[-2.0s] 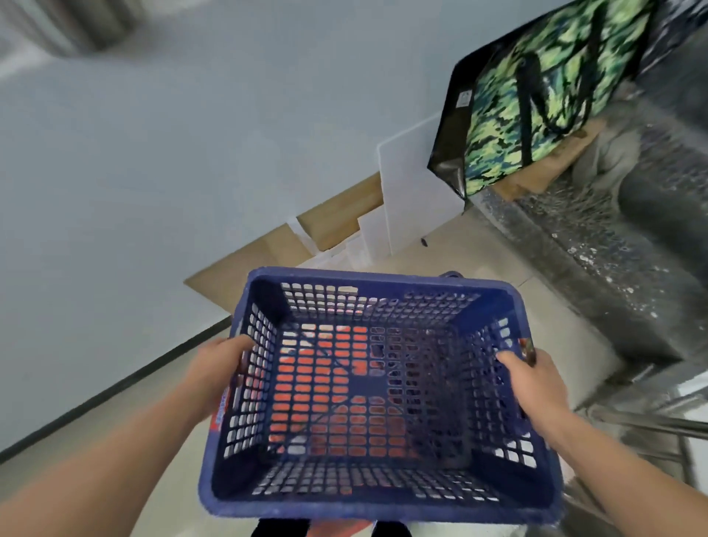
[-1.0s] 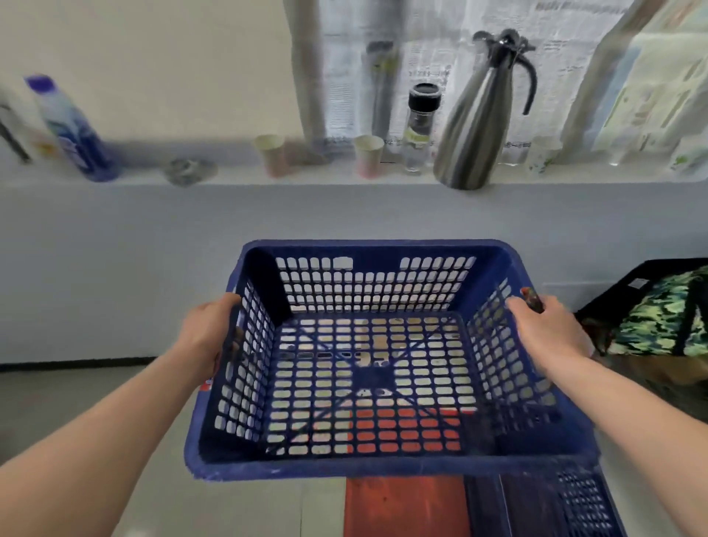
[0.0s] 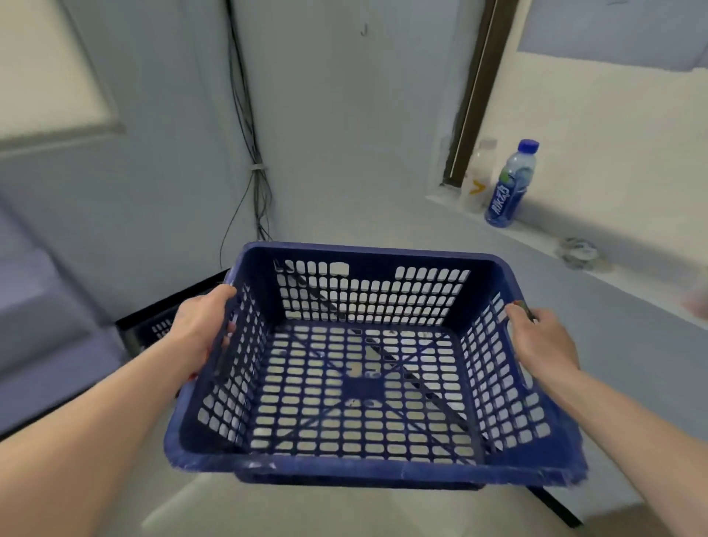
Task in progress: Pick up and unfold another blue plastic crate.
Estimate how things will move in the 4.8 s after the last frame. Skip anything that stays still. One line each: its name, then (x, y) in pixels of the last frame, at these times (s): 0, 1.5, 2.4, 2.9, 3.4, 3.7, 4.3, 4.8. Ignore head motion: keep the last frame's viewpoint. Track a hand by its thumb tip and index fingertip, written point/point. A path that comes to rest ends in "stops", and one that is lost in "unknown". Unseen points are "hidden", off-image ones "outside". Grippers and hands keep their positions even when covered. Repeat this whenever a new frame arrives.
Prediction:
blue perforated plastic crate: (367, 371) (156, 247) (171, 276) (178, 298) (177, 297) (177, 296) stops
left hand: (233, 289)/(239, 309) (33, 249)/(50, 266) (93, 284)/(100, 297) (111, 309)/(113, 315) (115, 315)/(108, 320) (115, 316)/(110, 318) (117, 312)/(109, 316) (115, 309)/(109, 313)
right hand: (510, 303)/(511, 321) (221, 187)/(228, 195) (217, 236)/(222, 241) (219, 257)/(232, 264) (216, 256)/(226, 261) (216, 261)/(222, 258) (214, 260)/(220, 256) (213, 260)/(218, 254)

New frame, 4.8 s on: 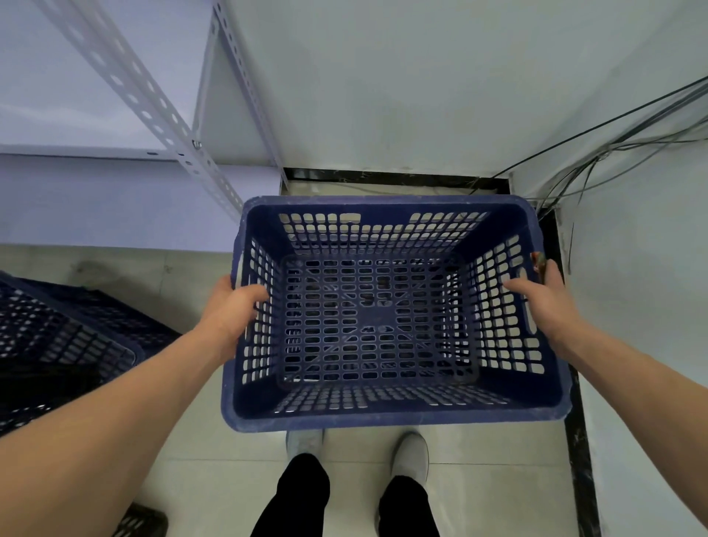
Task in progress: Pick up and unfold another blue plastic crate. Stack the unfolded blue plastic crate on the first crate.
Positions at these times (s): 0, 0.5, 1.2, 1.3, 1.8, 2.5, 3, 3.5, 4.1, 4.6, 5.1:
left hand: (265, 296)/(256, 284) (256, 291)/(249, 277) (271, 291)/(260, 265) (273, 290)/(258, 264) (274, 290)/(254, 266) (281, 289)/(265, 270) (261, 210)/(225, 119) (121, 91)/outside unknown
right hand: (502, 280)/(522, 260) (526, 274)/(517, 277) (509, 285)/(532, 264) (502, 294)/(533, 266) (497, 301)/(552, 262) (507, 297)/(529, 278) (511, 234)/(566, 170) (682, 232)/outside unknown

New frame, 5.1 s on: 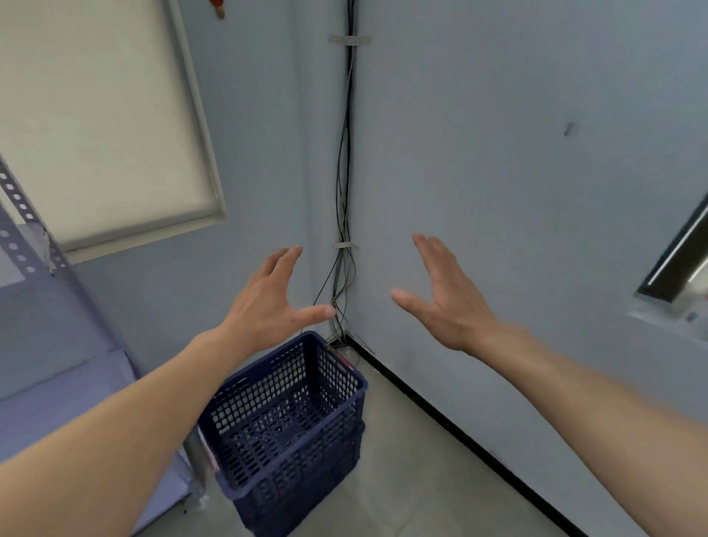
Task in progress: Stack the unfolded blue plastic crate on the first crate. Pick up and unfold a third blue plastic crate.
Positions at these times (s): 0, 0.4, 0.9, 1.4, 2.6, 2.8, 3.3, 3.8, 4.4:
left hand: (337, 310)/(298, 245) (513, 347)/(459, 257) outside outside unknown
right hand: (396, 290)/(416, 232) (591, 354)/(621, 281) outside unknown

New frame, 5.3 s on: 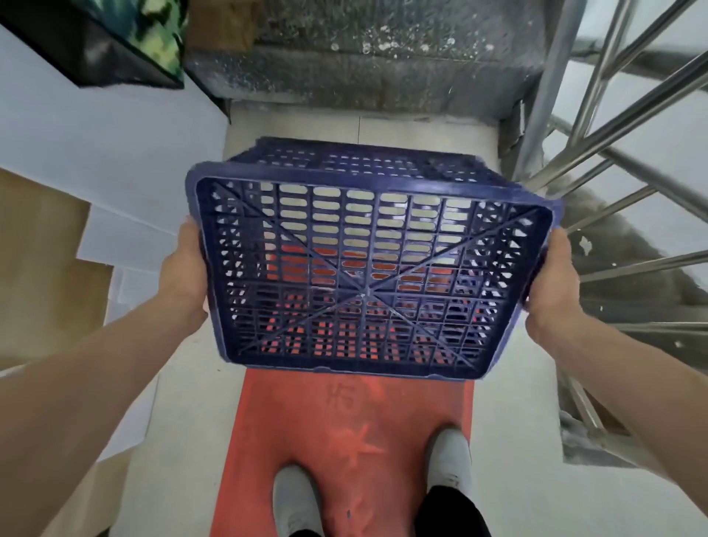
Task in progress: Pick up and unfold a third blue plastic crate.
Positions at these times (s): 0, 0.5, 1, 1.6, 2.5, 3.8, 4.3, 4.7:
blue perforated plastic crate: (368, 271) (366, 276) (362, 337) (371, 324) (372, 322) (358, 355) (358, 373) (355, 389)
left hand: (196, 215)/(231, 236) (168, 258)/(212, 278) (237, 293)/(239, 326) (193, 292)/(229, 316) (228, 260)/(227, 264) (204, 489)/(198, 487) (228, 453)/(214, 424) (216, 479)/(221, 461)
right hand: (547, 228)/(511, 246) (529, 292)/(523, 295) (468, 322)/(469, 341) (516, 310)/(481, 320) (509, 268)/(503, 281) (495, 489)/(499, 482) (470, 455)/(482, 436) (474, 429)/(476, 422)

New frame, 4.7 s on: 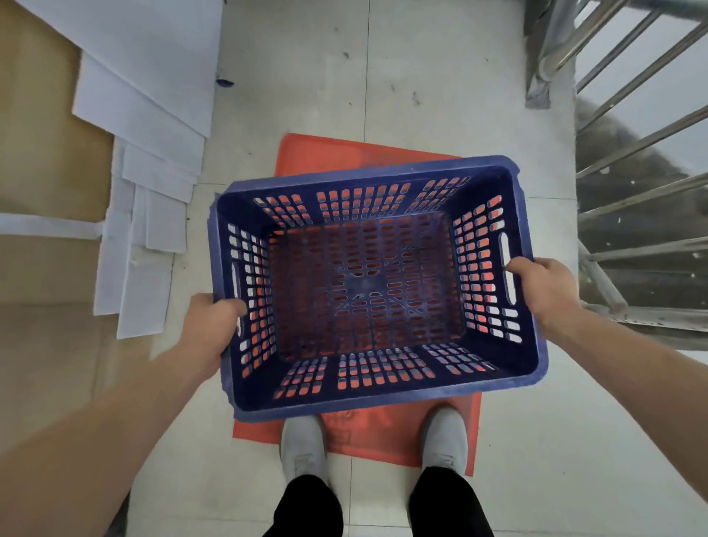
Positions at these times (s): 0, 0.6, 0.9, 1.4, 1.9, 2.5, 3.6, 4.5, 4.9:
blue perforated plastic crate: (371, 288) (363, 308) (361, 369) hidden hidden hidden hidden hidden hidden
left hand: (243, 315)/(246, 303) (199, 323)/(208, 307) outside/(29, 366) unknown
right hand: (506, 264)/(507, 266) (527, 247)/(522, 264) outside/(687, 264) unknown

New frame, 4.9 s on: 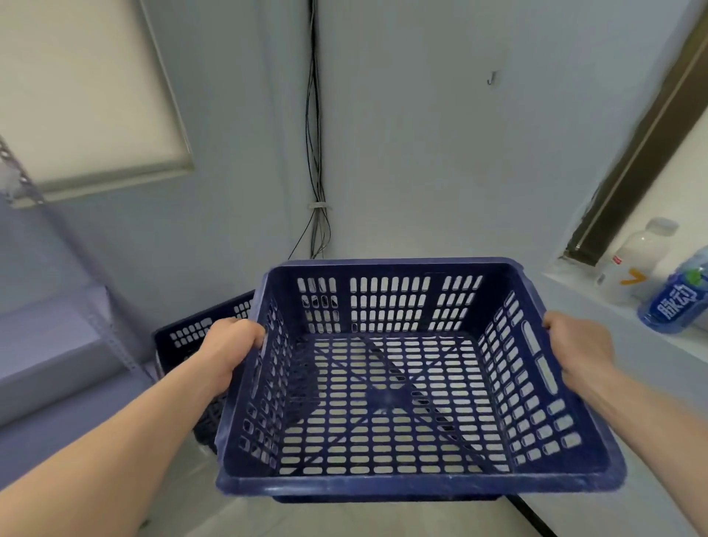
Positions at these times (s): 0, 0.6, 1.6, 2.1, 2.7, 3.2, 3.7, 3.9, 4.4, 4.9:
blue perforated plastic crate: (396, 384) (390, 349) (250, 296) (229, 281) (222, 292) (225, 304) (214, 299) (214, 297) (214, 295) (214, 291)
left hand: (259, 348)/(264, 337) (254, 340)/(254, 332) (124, 298)/(132, 296) (120, 298)/(116, 293) (135, 311)/(132, 312) (144, 322)/(144, 321) (138, 309)/(129, 314) (136, 310)/(126, 312) (136, 306)/(130, 306) (135, 305)/(130, 306)
right hand: (541, 323)/(540, 339) (494, 275)/(495, 290) (339, 239)/(345, 248) (301, 233)/(304, 235) (283, 255)/(283, 256) (277, 260)/(282, 262) (269, 261)/(274, 260) (266, 259)/(272, 258) (268, 255)/(273, 256) (261, 252)/(266, 251)

